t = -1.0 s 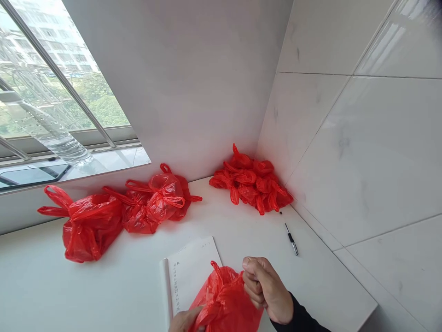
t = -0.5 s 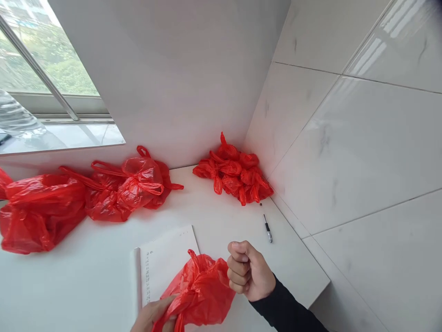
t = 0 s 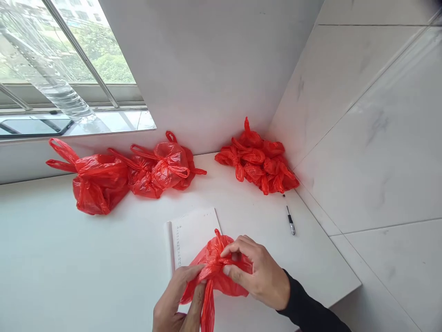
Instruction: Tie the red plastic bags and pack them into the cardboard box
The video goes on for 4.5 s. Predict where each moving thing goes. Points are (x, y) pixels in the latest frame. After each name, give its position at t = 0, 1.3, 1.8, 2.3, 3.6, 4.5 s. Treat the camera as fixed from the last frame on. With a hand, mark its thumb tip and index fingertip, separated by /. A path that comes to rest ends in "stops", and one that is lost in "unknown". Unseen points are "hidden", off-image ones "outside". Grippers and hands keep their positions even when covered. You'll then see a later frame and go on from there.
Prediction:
red plastic bag of wrapped candies: (218, 269) hidden hidden (214, 274) (214, 291) (200, 311)
right hand: (226, 271)/(224, 261) (227, 235)/(219, 228) (209, 233)/(200, 215) (238, 255)/(234, 248) (264, 308)/(248, 306) (224, 270)/(219, 280)

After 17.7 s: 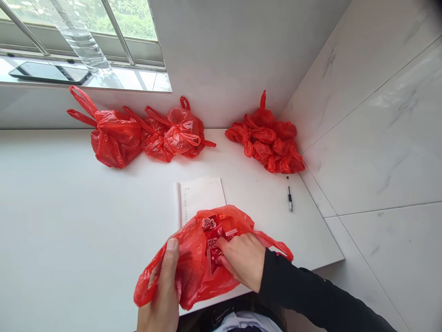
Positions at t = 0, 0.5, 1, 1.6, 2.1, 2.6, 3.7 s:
red plastic bag of wrapped candies: (206, 256) (225, 253) (253, 257) (236, 269) (220, 249) (225, 244) (213, 256)
right hand: (225, 252)/(224, 249) (287, 241)/(277, 236) (306, 246)/(301, 237) (240, 220)/(224, 192) (227, 212)/(214, 203) (218, 217)/(216, 218) (222, 240)/(214, 216)

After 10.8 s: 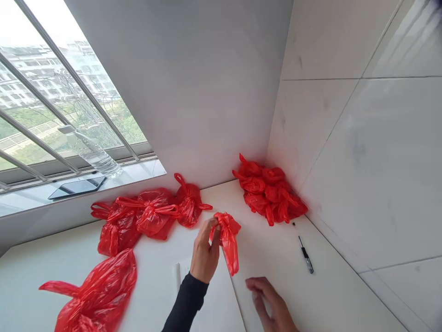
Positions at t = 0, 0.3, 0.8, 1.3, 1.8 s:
small red plastic bag: (227, 235) (232, 317) (231, 329) outside outside
left hand: (219, 227)/(222, 222) (223, 322)/(229, 308) outside outside outside

